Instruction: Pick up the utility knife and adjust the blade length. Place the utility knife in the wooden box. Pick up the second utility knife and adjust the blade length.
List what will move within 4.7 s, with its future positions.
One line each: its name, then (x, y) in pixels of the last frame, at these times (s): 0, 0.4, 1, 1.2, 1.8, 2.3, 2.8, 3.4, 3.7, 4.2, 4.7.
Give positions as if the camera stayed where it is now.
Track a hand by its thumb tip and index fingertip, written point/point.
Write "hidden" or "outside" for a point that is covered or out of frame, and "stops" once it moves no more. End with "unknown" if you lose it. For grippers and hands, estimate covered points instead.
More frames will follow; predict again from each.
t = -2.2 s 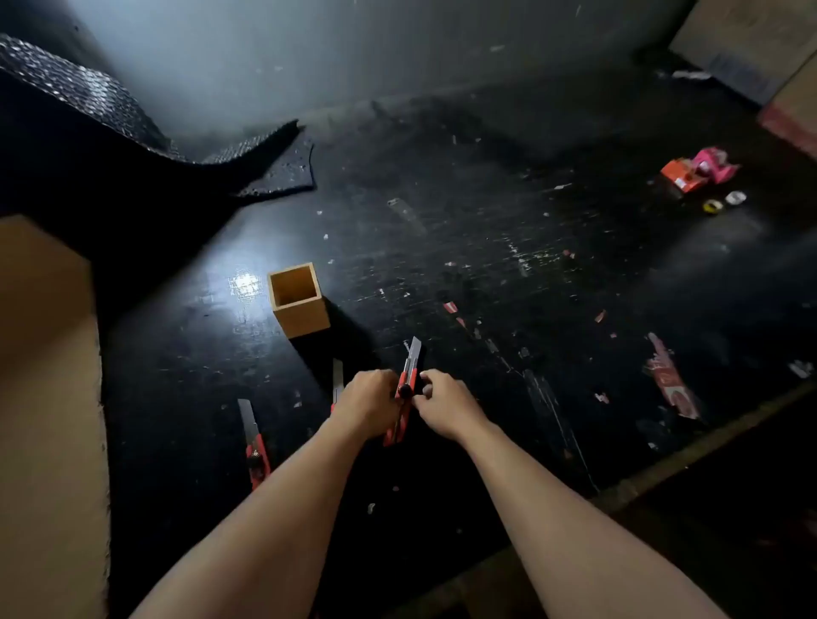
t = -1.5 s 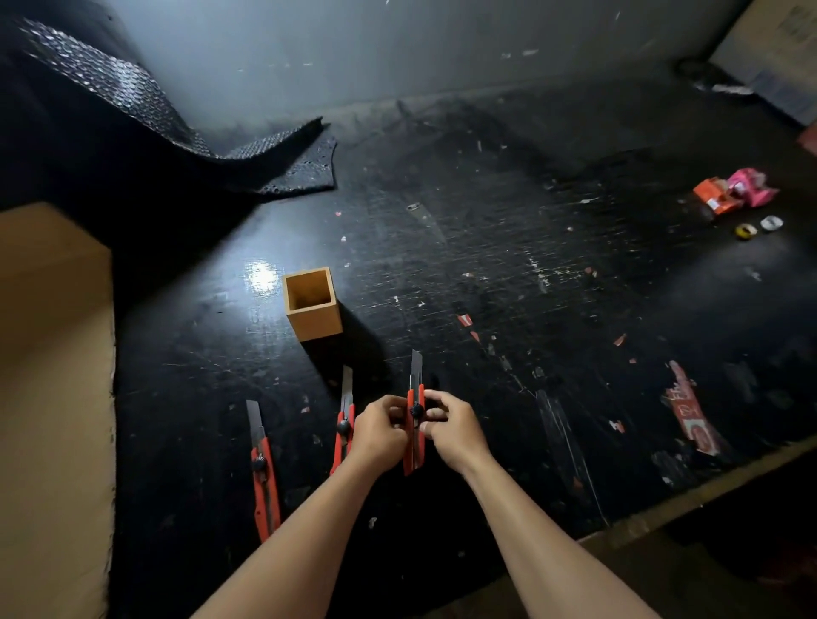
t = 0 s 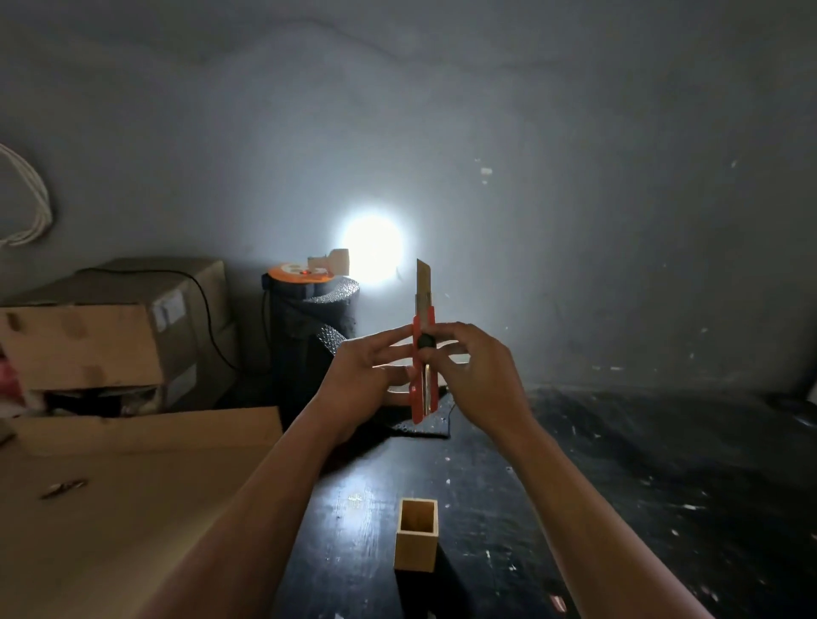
red utility knife: (424, 357) (416, 339) (420, 340) (420, 345) (418, 357) (418, 428) (423, 468) (420, 504) (425, 505) (428, 512) (428, 512)
left hand: (412, 379)/(424, 331) (407, 358)/(416, 311) (408, 359)/(421, 315) (410, 363)/(420, 320) (408, 375)/(416, 333) (402, 450)/(416, 412) (412, 538)/(393, 499) (422, 543)/(403, 497) (418, 542)/(404, 502) outside/(402, 613) outside
right hand: (424, 344)/(420, 333) (422, 361)/(413, 351) (418, 373)/(420, 351) (420, 379)/(415, 365) (427, 387)/(413, 374) (420, 400)/(424, 369) (433, 457)/(427, 434) (431, 497)/(425, 479) (440, 497)/(434, 478) (436, 609)/(434, 590) outside

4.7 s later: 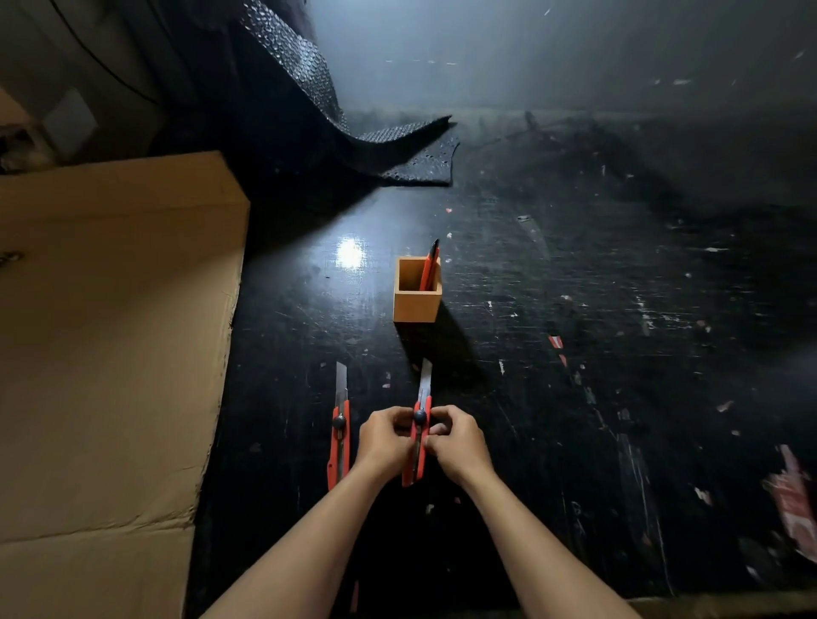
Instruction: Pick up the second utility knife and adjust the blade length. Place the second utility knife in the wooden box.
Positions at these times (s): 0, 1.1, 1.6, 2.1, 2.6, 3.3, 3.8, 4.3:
red utility knife: (419, 428) (441, 160) (420, 31) (436, 17) (431, 19) (434, 141) (422, 205) (409, 257)
left hand: (422, 441)/(424, 417) (412, 199)/(425, 130) (394, 88)/outside (416, 59)/outside (416, 61)/outside (410, 162)/(426, 98) (392, 274)/(376, 246) (437, 289)/(399, 249)
right hand: (431, 441)/(424, 419) (441, 132)/(440, 97) (434, 99)/(422, 71) (437, 123)/(429, 81) (444, 118)/(426, 77) (444, 85)/(442, 65) (426, 184)/(433, 174) (416, 234)/(413, 232)

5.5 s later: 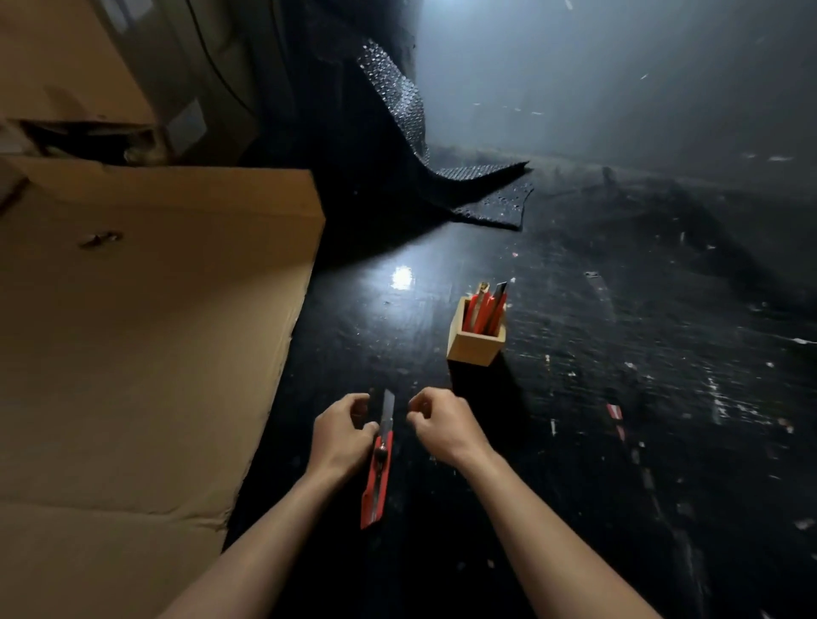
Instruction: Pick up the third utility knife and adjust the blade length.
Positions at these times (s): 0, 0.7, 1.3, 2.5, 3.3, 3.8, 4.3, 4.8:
red utility knife: (379, 462) (382, 478) (477, 374) (637, 151) (671, 136) (704, 119) (741, 109) (750, 96)
left hand: (376, 427)/(371, 397) (384, 482)/(402, 444) (452, 358)/(470, 290) (537, 188)/(548, 115) (549, 140)/(578, 105) (565, 137)/(589, 92) (582, 127)/(612, 77) (578, 121)/(616, 70)
right hand: (410, 411)/(407, 406) (403, 470)/(397, 444) (478, 327)/(488, 298) (563, 230)/(564, 224) (575, 212)/(560, 196) (554, 226)/(562, 198) (594, 207)/(586, 189) (601, 203)/(602, 181)

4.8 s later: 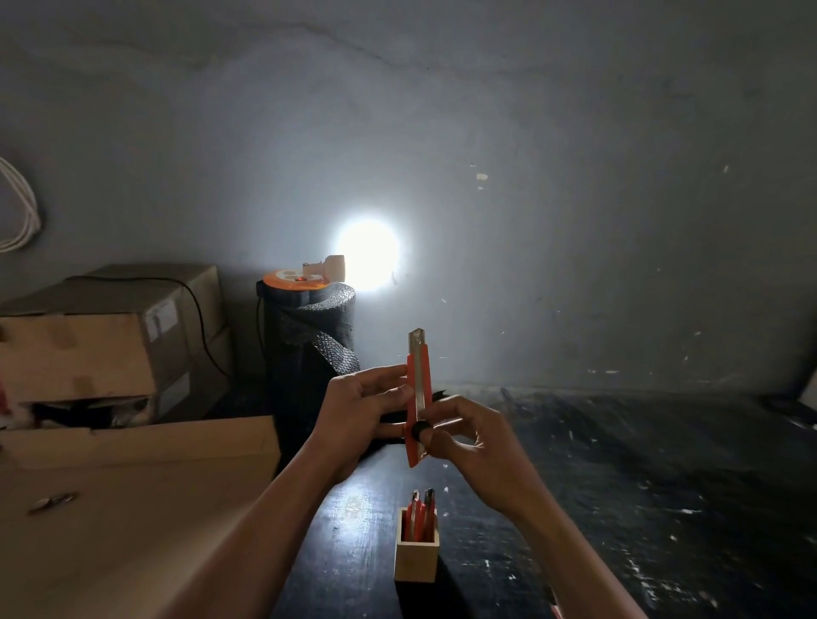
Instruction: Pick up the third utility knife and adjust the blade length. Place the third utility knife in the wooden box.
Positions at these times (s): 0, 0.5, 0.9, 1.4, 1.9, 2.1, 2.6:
red utility knife: (419, 397) (422, 437) (424, 463) (415, 488) (409, 507) (416, 509) (420, 517)
left hand: (407, 391)/(417, 372) (413, 427)/(423, 409) (394, 480)/(400, 470) (418, 560)/(390, 512) (413, 555)/(399, 504) (423, 549)/(400, 498) (426, 548)/(398, 505)
right hand: (422, 425)/(418, 416) (426, 402)/(436, 373) (425, 446)/(428, 426) (421, 471)/(421, 462) (414, 492)/(413, 488) (427, 497)/(424, 490) (431, 507)/(427, 503)

